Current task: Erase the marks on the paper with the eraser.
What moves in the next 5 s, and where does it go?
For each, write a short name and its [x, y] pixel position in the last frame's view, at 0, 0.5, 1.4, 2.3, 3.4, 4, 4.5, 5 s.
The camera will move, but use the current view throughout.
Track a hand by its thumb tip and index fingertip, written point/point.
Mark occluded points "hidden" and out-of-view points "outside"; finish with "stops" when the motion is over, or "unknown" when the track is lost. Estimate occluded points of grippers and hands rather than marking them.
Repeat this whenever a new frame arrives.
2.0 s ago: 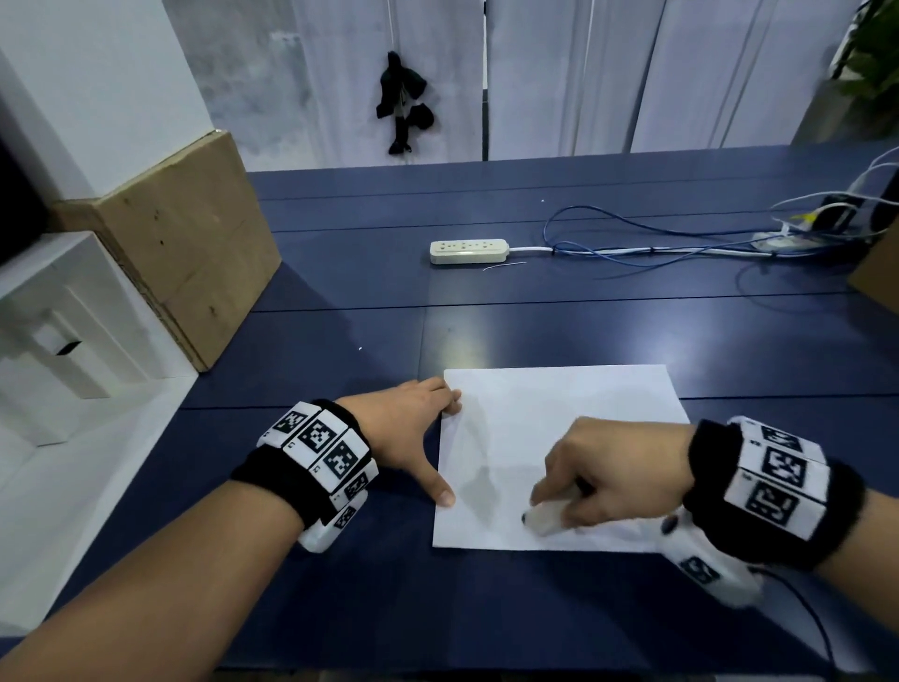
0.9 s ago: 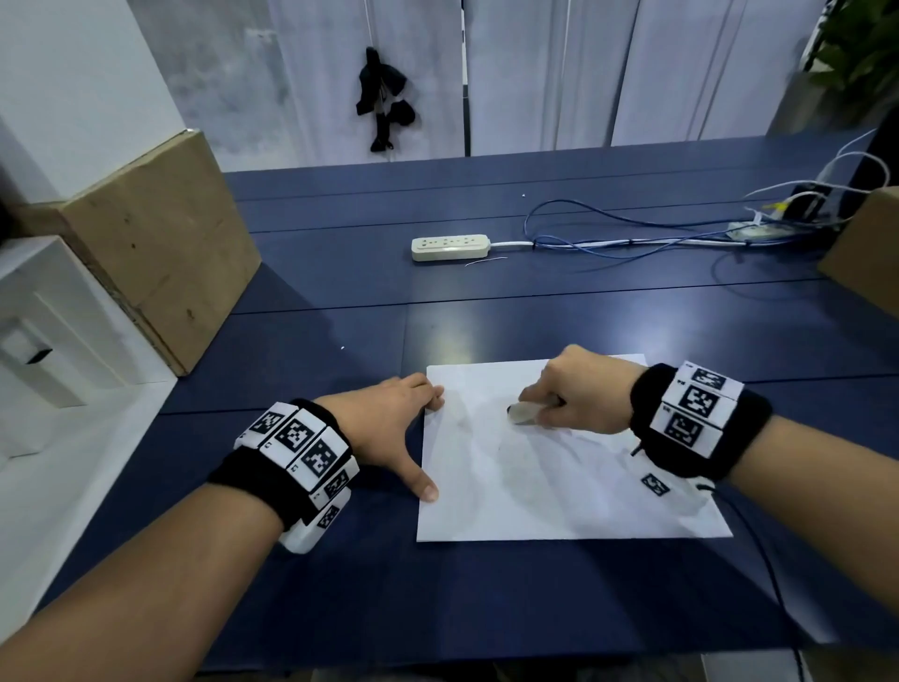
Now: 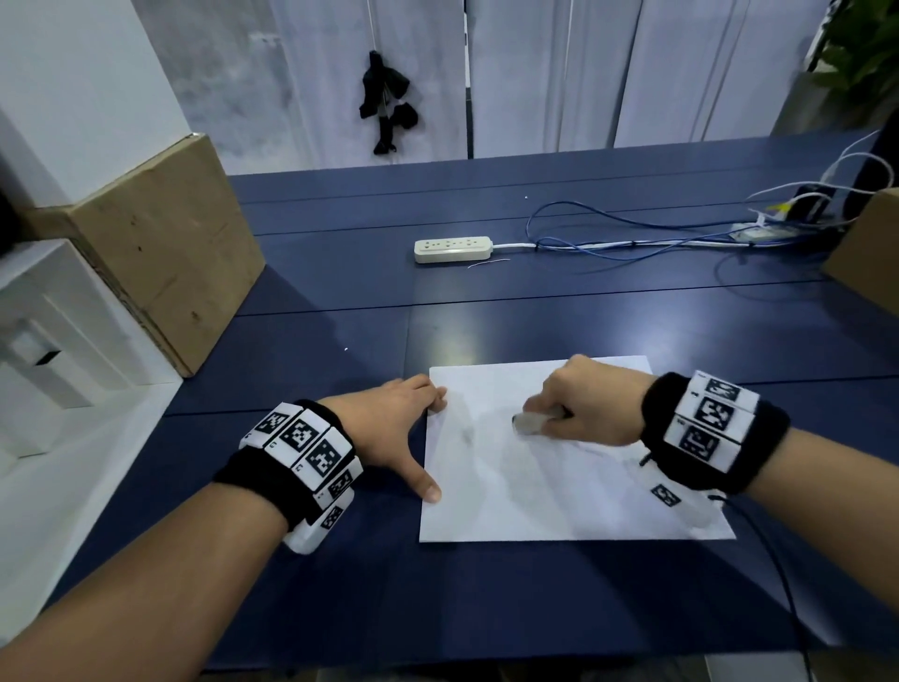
white eraser: [531, 422] [531, 457] [536, 487] [540, 509] [538, 414] [546, 489] [540, 446] [546, 415]
right hand: [532, 425]/[553, 421] [538, 457]/[546, 450] [536, 482]/[544, 480] [532, 511]/[532, 504] [527, 416]/[558, 414] [541, 491]/[546, 487] [536, 452]/[548, 455] [539, 416]/[580, 414]

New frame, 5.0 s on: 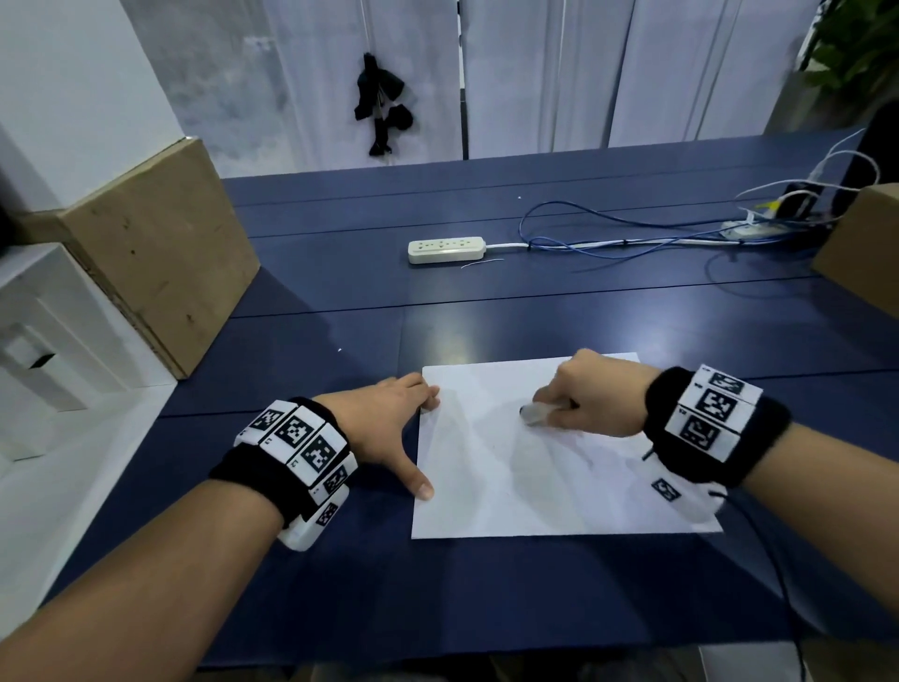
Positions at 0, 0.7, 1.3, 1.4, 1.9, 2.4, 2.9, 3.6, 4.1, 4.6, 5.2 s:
white eraser: [537, 412] [536, 453] [538, 436] [552, 500] [544, 483] [540, 420] [542, 430] [546, 414] [549, 421] [559, 479] [549, 418]
right hand: [529, 413]/[570, 411] [525, 459]/[554, 462] [537, 440]/[550, 439] [557, 497]/[535, 492] [543, 489]/[533, 479] [534, 425]/[563, 423] [547, 433]/[542, 427] [542, 416]/[573, 413] [556, 425]/[565, 425] [570, 480]/[554, 479] [549, 419]/[578, 427]

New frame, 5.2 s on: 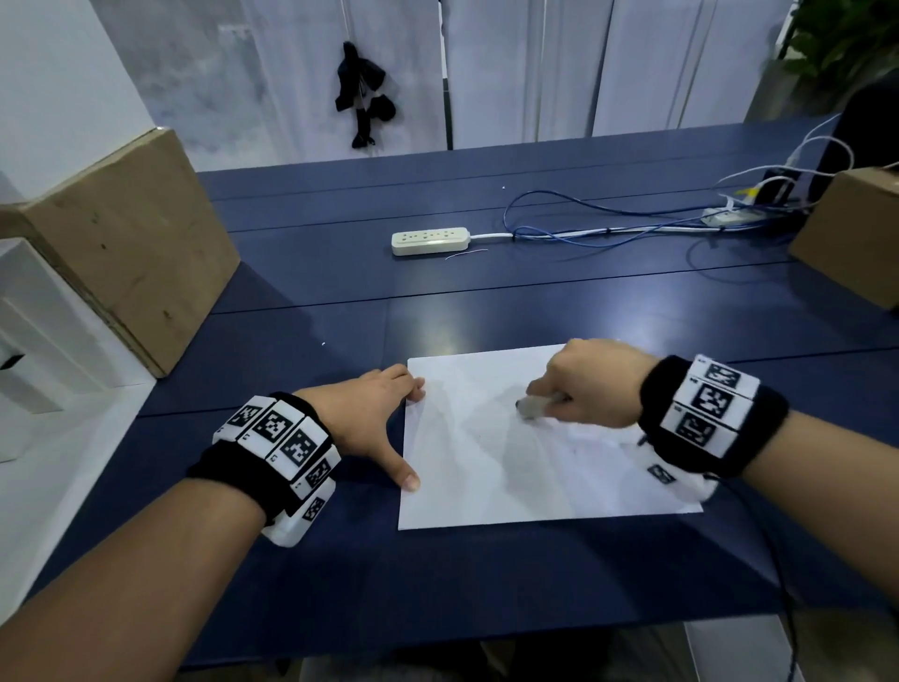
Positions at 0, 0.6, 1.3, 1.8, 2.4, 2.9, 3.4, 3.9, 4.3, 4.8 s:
white eraser: [534, 406] [548, 467] [546, 431] [545, 473] [542, 404] [543, 407] [556, 468] [555, 468] [550, 469] [556, 453]
right hand: [533, 407]/[562, 414] [565, 468]/[538, 464] [557, 434]/[544, 432] [554, 480]/[534, 476] [540, 406]/[563, 403] [554, 408]/[553, 406] [570, 466]/[541, 462] [569, 467]/[534, 464] [557, 464]/[527, 457] [554, 452]/[557, 447]

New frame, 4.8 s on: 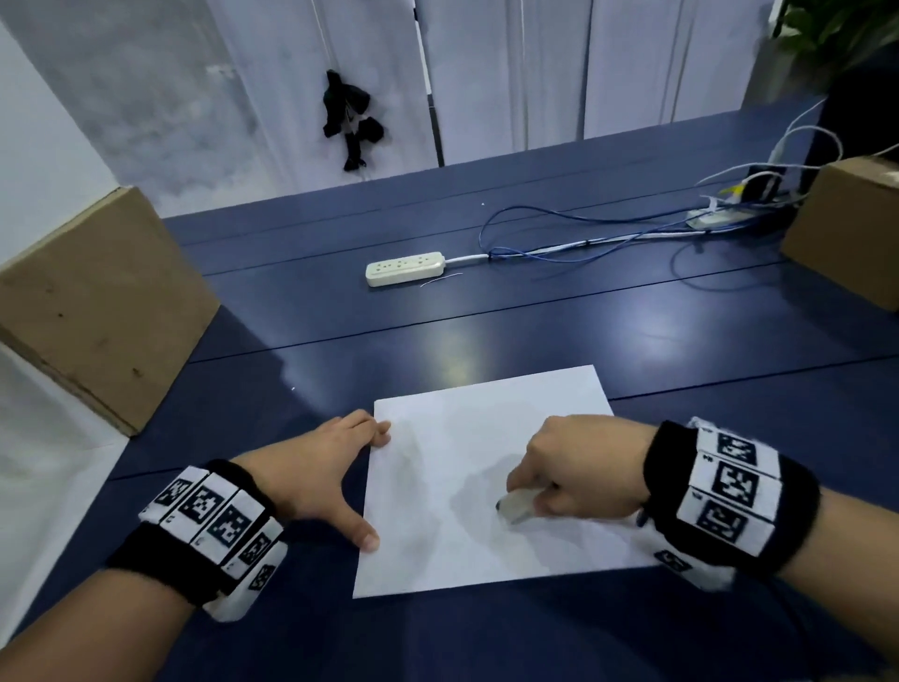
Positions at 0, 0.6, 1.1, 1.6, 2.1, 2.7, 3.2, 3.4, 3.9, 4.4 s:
white eraser: [518, 503] [549, 453] [542, 393] [537, 432] [530, 430] [513, 387] [524, 417] [520, 408] [516, 380] [520, 402]
left hand: [384, 543]/[392, 431] [382, 516]/[398, 421] [483, 452]/[472, 404] stops
right hand: [514, 505]/[523, 495] [550, 469]/[557, 451] [533, 405]/[540, 390] [527, 447]/[530, 438] [515, 441]/[525, 430] [513, 397]/[517, 392] [520, 426]/[532, 423] [518, 419]/[526, 412] [520, 390]/[520, 388] [519, 411]/[525, 408]

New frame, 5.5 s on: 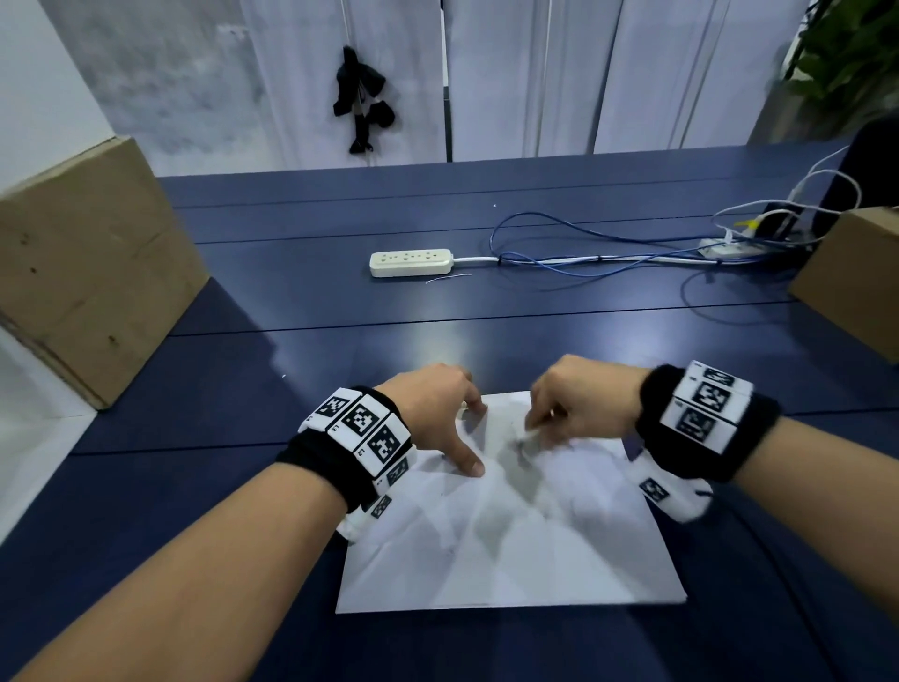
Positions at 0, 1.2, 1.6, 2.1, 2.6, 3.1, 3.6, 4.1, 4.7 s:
white eraser: [532, 436] [551, 460] [550, 448] [557, 452] [552, 443] [538, 404] [542, 380] [546, 395] [565, 462]
right hand: [532, 442]/[532, 436] [550, 469]/[541, 463] [549, 456]/[540, 452] [553, 462]/[545, 456] [556, 446]/[545, 439] [531, 417]/[538, 410] [531, 389]/[553, 388] [539, 405]/[553, 400] [581, 465]/[565, 468]

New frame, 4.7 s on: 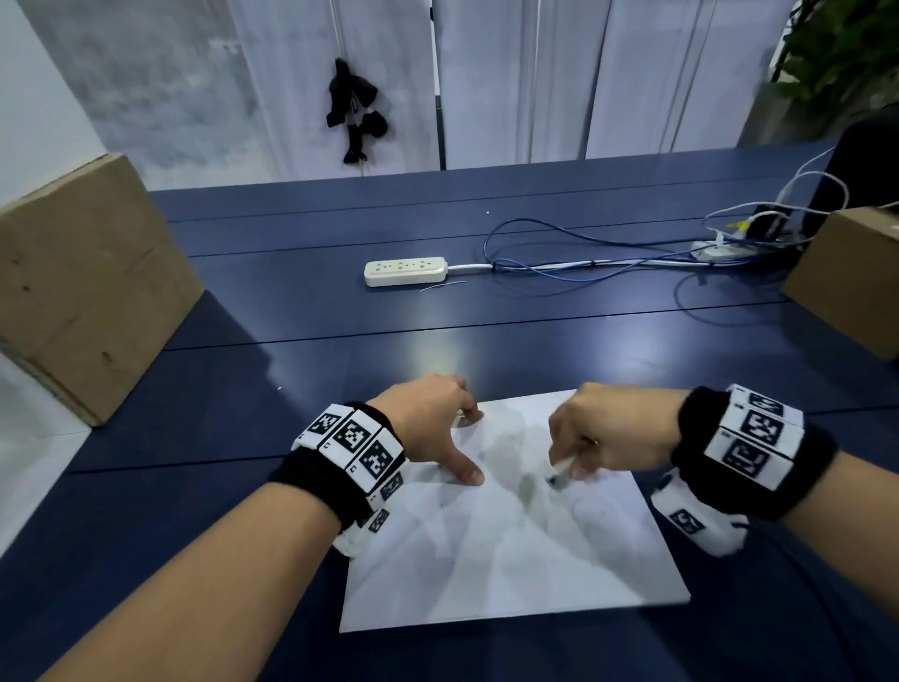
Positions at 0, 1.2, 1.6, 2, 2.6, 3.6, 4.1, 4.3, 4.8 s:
white eraser: [562, 468] [544, 406] [545, 407] [543, 392] [567, 451] [560, 447] [551, 407] [565, 446] [578, 469]
right hand: [578, 471]/[562, 474] [535, 415]/[559, 415] [536, 418]/[563, 413] [532, 400]/[560, 400] [563, 455]/[562, 453] [559, 453]/[555, 443] [545, 420]/[556, 414] [566, 452]/[564, 448] [582, 467]/[570, 467]

